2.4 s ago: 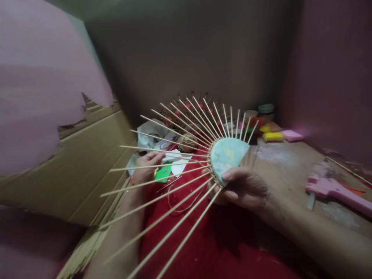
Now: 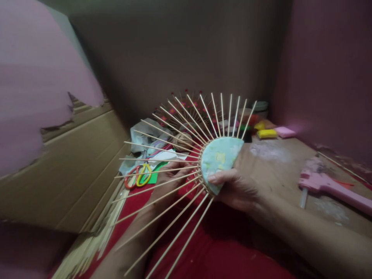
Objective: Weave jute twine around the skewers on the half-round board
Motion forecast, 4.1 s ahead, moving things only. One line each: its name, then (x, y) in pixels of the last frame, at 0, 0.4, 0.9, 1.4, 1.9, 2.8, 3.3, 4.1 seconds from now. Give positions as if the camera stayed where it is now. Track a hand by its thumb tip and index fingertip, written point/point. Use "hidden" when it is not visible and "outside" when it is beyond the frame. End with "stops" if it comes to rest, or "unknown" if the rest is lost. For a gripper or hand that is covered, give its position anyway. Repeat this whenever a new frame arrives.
half-round board with radiating skewers: (219, 160) (220, 158) (223, 156) (224, 157) (218, 161) (214, 170) (241, 141) (265, 120)
strand of jute twine: hidden (189, 176) (171, 179) (160, 175) (166, 184) (178, 179) (184, 176) (200, 150)
right hand: (211, 182)/(202, 165) (212, 182)/(204, 163) (215, 176)/(213, 167) (214, 174)/(215, 165) (216, 180)/(213, 171) (218, 198)/(205, 184) (232, 154)/(233, 146) (254, 128)/(254, 117)

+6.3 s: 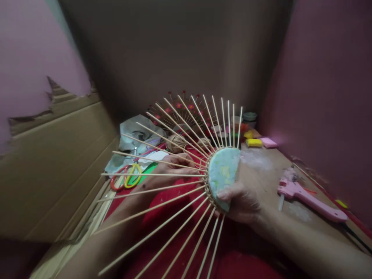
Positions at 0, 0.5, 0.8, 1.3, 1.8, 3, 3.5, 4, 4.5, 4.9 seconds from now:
strand of jute twine: hidden (199, 165) (198, 165) (183, 158) (176, 152) (190, 155) (201, 163) (200, 167) (197, 159) (201, 165)
right hand: (219, 198)/(208, 184) (221, 198)/(210, 187) (220, 196)/(210, 184) (221, 188)/(219, 181) (218, 193)/(218, 182) (225, 207)/(212, 194) (223, 198)/(210, 186) (220, 196)/(210, 185) (220, 181)/(215, 171) (223, 187)/(213, 169)

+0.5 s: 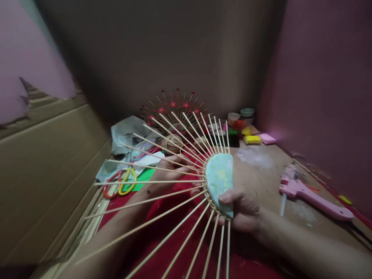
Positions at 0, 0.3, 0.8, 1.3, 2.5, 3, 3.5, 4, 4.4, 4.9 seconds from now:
half-round board with radiating skewers: (219, 180) (223, 179) (230, 176) (227, 180) (221, 185) (224, 181) (222, 179) (224, 179) (226, 182) (225, 183)
strand of jute twine: (196, 167) (196, 167) (179, 160) (171, 155) (187, 156) (199, 165) (198, 169) (195, 160) (199, 167) (199, 168)
left hand: (195, 167)/(193, 169) (196, 168)/(196, 170) (161, 160)/(160, 161) (148, 147)/(146, 145) (184, 167)/(182, 169) (200, 175)/(205, 170) (210, 170)/(211, 166) (209, 174)/(211, 166) (207, 166)/(208, 164) (205, 167)/(207, 166)
right hand: (222, 204)/(209, 192) (220, 202)/(209, 188) (221, 192)/(219, 184) (218, 197)/(217, 185) (226, 213)/(212, 199) (223, 204)/(209, 190) (221, 201)/(209, 189) (220, 185)/(214, 173) (223, 191)/(211, 171) (222, 195)/(212, 175)

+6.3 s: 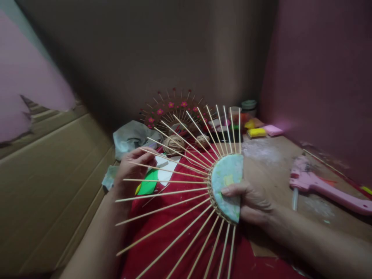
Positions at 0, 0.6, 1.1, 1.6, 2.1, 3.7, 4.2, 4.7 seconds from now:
half-round board with radiating skewers: (226, 184) (226, 184) (226, 184) (225, 185) (225, 184) (225, 187) (231, 176) (233, 144)
strand of jute twine: (177, 162) (177, 164) (173, 163) (172, 165) (184, 166) hidden hidden (195, 152)
left hand: (155, 154)/(154, 154) (150, 156)/(148, 155) (147, 159)/(142, 156) (146, 154)/(146, 153) (176, 165)/(175, 161) unknown
right hand: (224, 197)/(215, 182) (227, 199)/(216, 185) (223, 197)/(216, 182) (222, 198)/(215, 185) (226, 198)/(215, 185) (227, 201)/(210, 184) (228, 190)/(219, 172) (226, 139)/(231, 134)

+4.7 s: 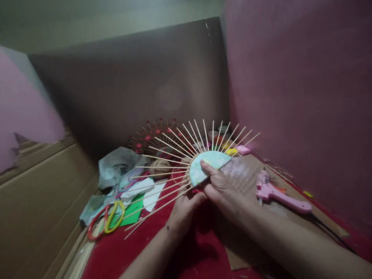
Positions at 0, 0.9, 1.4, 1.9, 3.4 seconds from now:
half-round board with radiating skewers: (206, 166) (174, 188) (168, 198) (162, 201) (157, 198)
strand of jute twine: (176, 175) (189, 180) (195, 183) (195, 182) (213, 164)
left hand: (205, 192)/(197, 172) (168, 180)/(168, 176) (164, 188)/(169, 183) (160, 191)/(161, 188) (158, 190)/(157, 184)

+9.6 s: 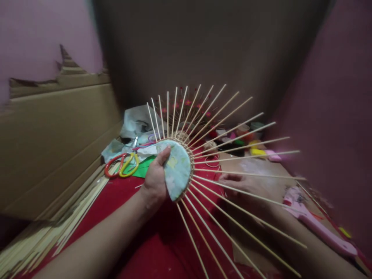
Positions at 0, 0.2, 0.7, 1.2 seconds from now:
half-round board with radiating skewers: (177, 167) (168, 160) (162, 156) (157, 151)
left hand: (171, 151)/(179, 150) (162, 145)/(171, 144) (157, 143)/(165, 141) (151, 137)/(157, 137)

